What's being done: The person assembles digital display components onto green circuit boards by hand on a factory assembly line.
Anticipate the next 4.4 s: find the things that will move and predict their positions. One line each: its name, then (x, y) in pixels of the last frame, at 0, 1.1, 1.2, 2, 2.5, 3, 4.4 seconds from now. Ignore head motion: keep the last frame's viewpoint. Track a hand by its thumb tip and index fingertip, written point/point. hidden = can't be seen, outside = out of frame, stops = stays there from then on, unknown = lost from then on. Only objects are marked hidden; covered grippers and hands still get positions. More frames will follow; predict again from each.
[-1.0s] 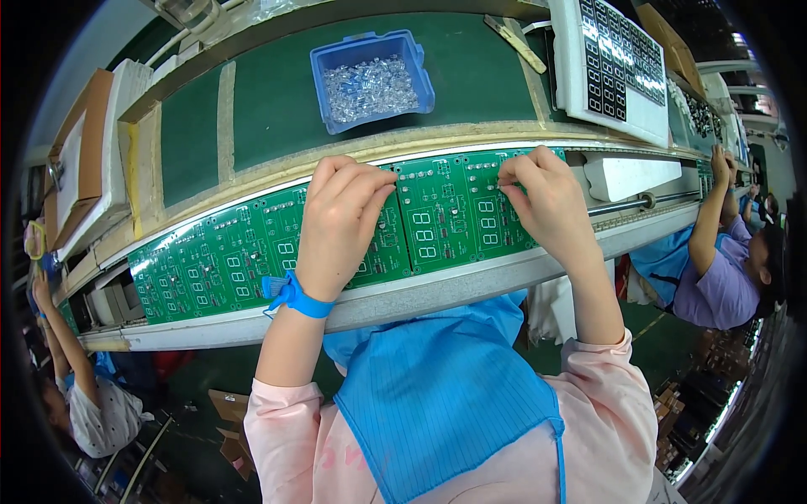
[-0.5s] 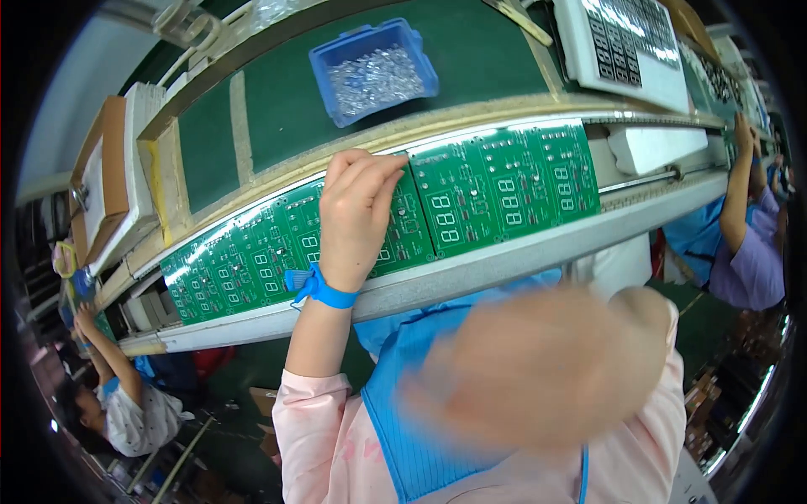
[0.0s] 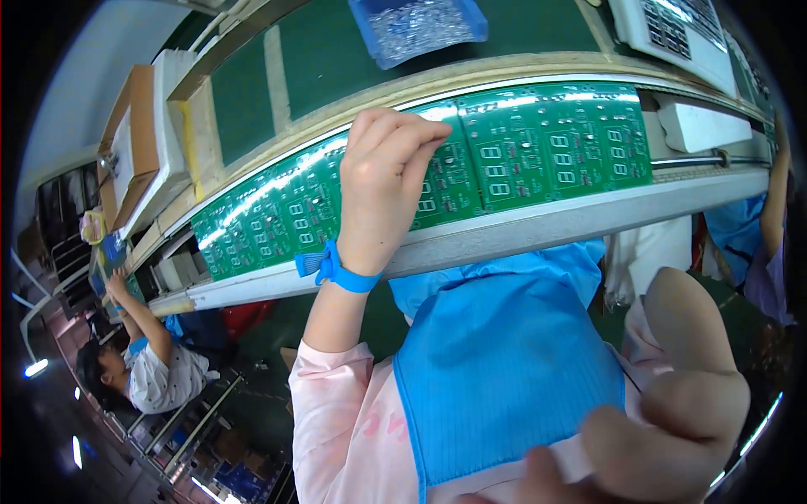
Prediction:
small clear LED: (453, 131) (420, 134) (421, 144) (470, 170) (450, 140) hidden hidden
small clear LED: hidden hidden hidden (526, 169) (518, 162) (516, 166) (506, 130)
left hand: (432, 140)/(440, 132) (404, 141)/(406, 121) (403, 153)/(405, 132) (460, 177)/(460, 160) (439, 149)/(441, 138) unknown
right hand: (468, 467)/(475, 480) outside outside (532, 173)/(521, 159) (530, 172)/(521, 153) (522, 178)/(525, 152) (521, 132)/(526, 116)

